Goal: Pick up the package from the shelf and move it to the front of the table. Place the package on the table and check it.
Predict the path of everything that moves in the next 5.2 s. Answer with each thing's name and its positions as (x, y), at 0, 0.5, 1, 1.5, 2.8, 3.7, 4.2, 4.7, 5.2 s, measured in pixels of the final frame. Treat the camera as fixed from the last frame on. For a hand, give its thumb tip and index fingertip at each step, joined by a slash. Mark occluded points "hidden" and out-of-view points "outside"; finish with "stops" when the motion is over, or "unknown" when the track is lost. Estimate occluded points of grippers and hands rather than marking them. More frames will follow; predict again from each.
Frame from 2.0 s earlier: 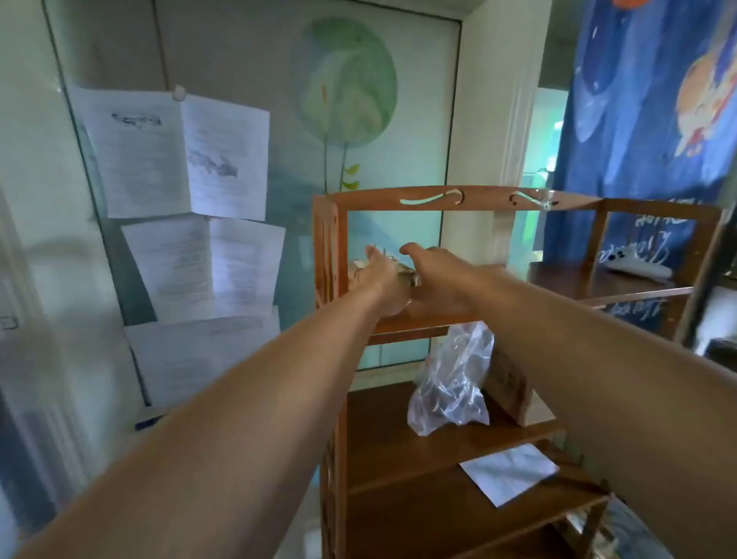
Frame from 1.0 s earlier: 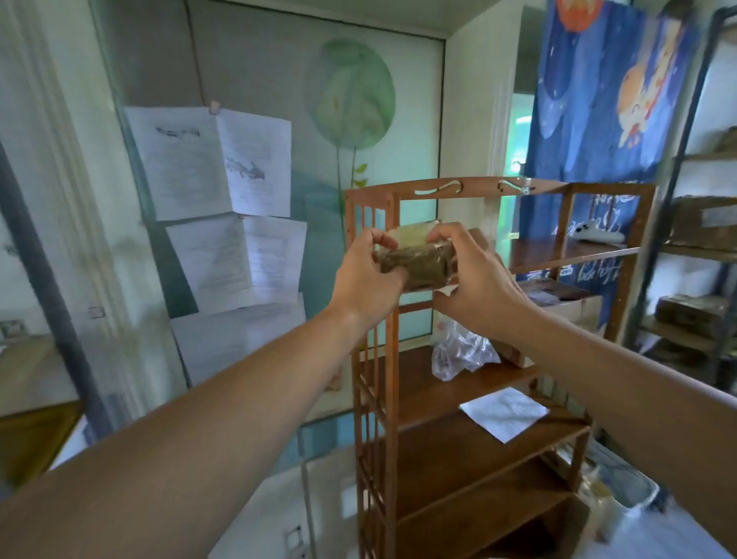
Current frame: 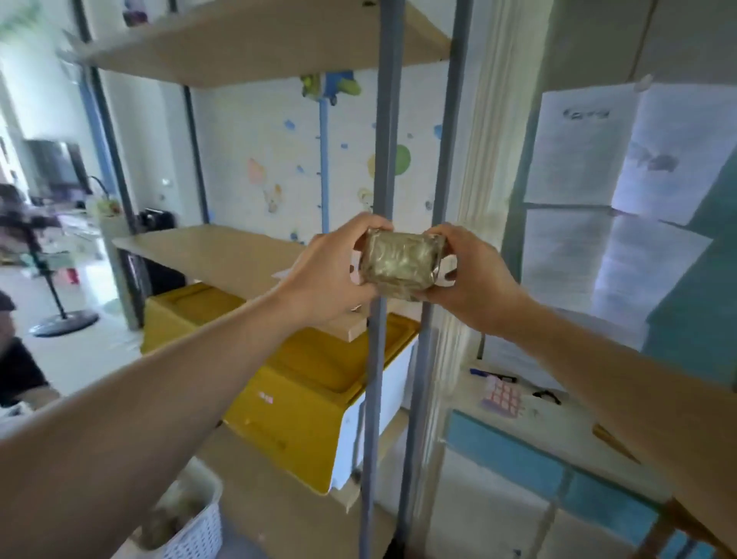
small tape-wrapped yellowish package: (402, 263) (241, 261) (237, 237) (210, 229) (127, 432) (256, 489) (282, 487) (288, 486) (276, 484)
left hand: (388, 286)/(392, 233) (223, 284)/(228, 224) (227, 252)/(226, 213) (199, 237)/(199, 202) (114, 441)/(114, 421) (252, 471)/(250, 477) (277, 476)/(286, 479) (271, 483)/(280, 488) (267, 490)/(278, 477)
right hand: (408, 293)/(417, 245) (248, 285)/(261, 249) (248, 252)/(257, 228) (213, 237)/(226, 220) (136, 433)/(141, 414) (262, 481)/(276, 476) (284, 491)/(292, 479) (307, 477)/(305, 472) (273, 499)/(283, 479)

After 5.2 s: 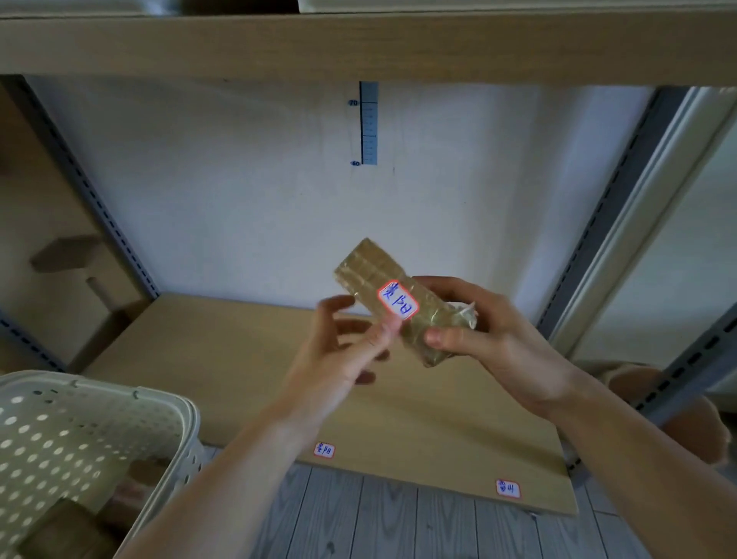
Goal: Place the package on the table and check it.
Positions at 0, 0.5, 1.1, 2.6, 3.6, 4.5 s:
small tape-wrapped yellowish package: (401, 302) (396, 291) (407, 269) (390, 290) (372, 321) (364, 317)
left hand: (397, 321)/(375, 300) (348, 314)/(340, 273) (365, 325)/(345, 256) (340, 299)/(319, 278) (335, 336)/(336, 327) (325, 317)/(313, 312)
right hand: (431, 336)/(411, 287) (455, 289)/(444, 270) (448, 306)/(462, 237) (444, 301)/(434, 261) (385, 348)/(390, 327) (376, 326)/(396, 310)

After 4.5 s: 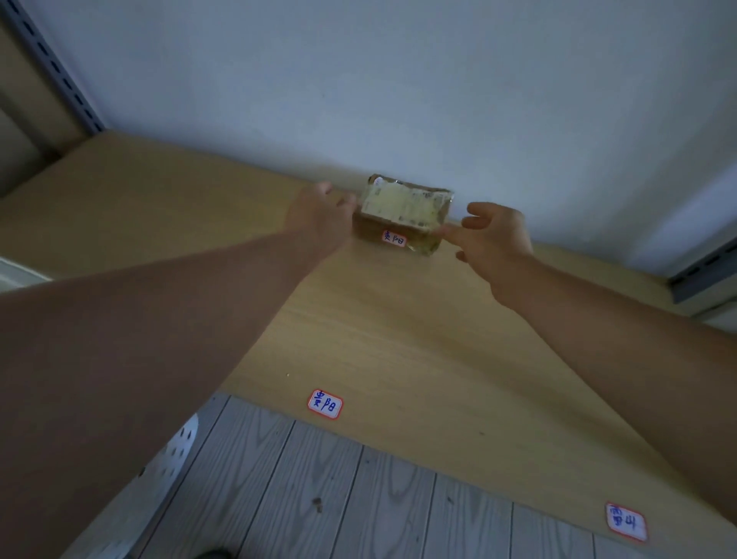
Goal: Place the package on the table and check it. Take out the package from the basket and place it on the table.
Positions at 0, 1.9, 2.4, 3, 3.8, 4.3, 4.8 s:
small tape-wrapped yellowish package: (402, 214) (398, 232) stops
cardboard box with red-and-white tape: hidden (41, 409) hidden hidden outside hidden hidden
left hand: (352, 195)/(332, 186) outside outside unknown
right hand: (437, 222)/(469, 204) (65, 380)/(95, 384) outside unknown

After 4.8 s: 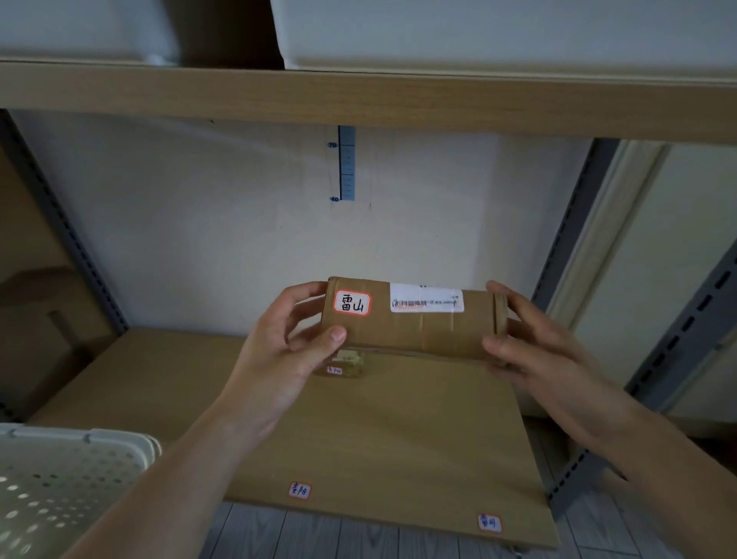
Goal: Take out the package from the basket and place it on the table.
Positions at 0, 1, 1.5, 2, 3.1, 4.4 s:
cardboard box with red-and-white tape: (412, 319) (398, 307) (386, 308) (398, 306) (398, 315) (480, 421)
left hand: (340, 335)/(334, 292) (325, 307)/(325, 283) (316, 305)/(312, 281) (323, 308)/(314, 279) (290, 277)/(340, 304) (433, 409)/(437, 406)
right hand: (478, 344)/(477, 279) (471, 309)/(471, 281) (468, 305)/(462, 290) (469, 308)/(476, 277) (481, 290)/(474, 276) (526, 435)/(529, 420)

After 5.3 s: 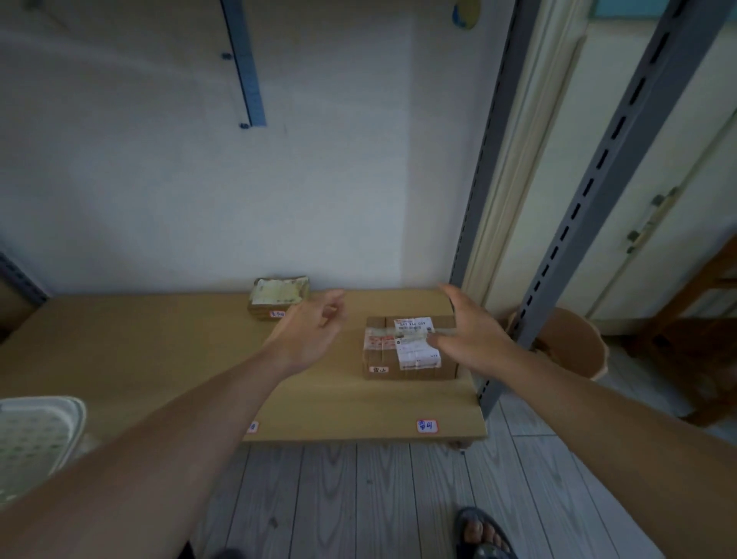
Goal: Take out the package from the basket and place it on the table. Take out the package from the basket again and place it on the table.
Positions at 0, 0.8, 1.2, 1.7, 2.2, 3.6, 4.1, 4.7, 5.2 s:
crumpled brown cardboard package: outside outside outside outside outside (241, 231) (230, 225) (223, 237) (224, 242)
left hand: (345, 308)/(344, 291) (101, 340)/(123, 305) outside outside outside (174, 250)/(154, 216) (189, 234)/(175, 222) (163, 236)/(187, 219) (177, 251)/(171, 215)
right hand: (427, 337)/(436, 285) (134, 405)/(149, 311) outside outside outside (279, 221)/(291, 218) (287, 189)/(260, 200) (252, 217)/(284, 217) (274, 191)/(279, 187)

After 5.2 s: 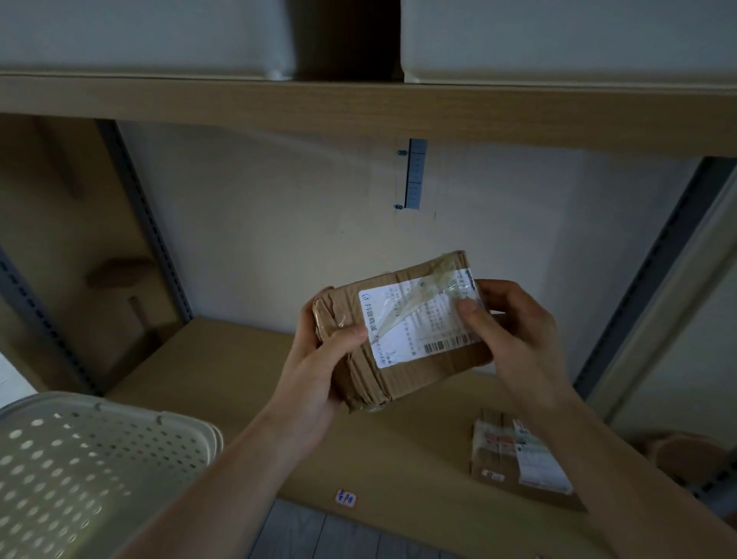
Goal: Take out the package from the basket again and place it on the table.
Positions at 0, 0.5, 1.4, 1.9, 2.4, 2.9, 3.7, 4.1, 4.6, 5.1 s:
crumpled brown cardboard package: (402, 330) (435, 313) (431, 328) (431, 328) (427, 316) (432, 310) (424, 340) (462, 327) (440, 324) (447, 315)
left hand: (369, 336)/(359, 295) (377, 322)/(372, 339) (377, 336)/(375, 309) (408, 365)/(370, 276) (414, 379)/(351, 263) (419, 373)/(368, 270) (385, 346)/(402, 311) (417, 369)/(435, 353) (417, 397)/(386, 311) (427, 391)/(390, 304)
right hand: (464, 294)/(460, 286) (459, 299)/(483, 280) (478, 320)/(477, 274) (479, 312)/(466, 283) (476, 319)/(449, 307) (489, 325)/(459, 303) (478, 323)/(481, 274) (503, 289)/(500, 266) (505, 324)/(488, 282) (510, 318)/(519, 279)

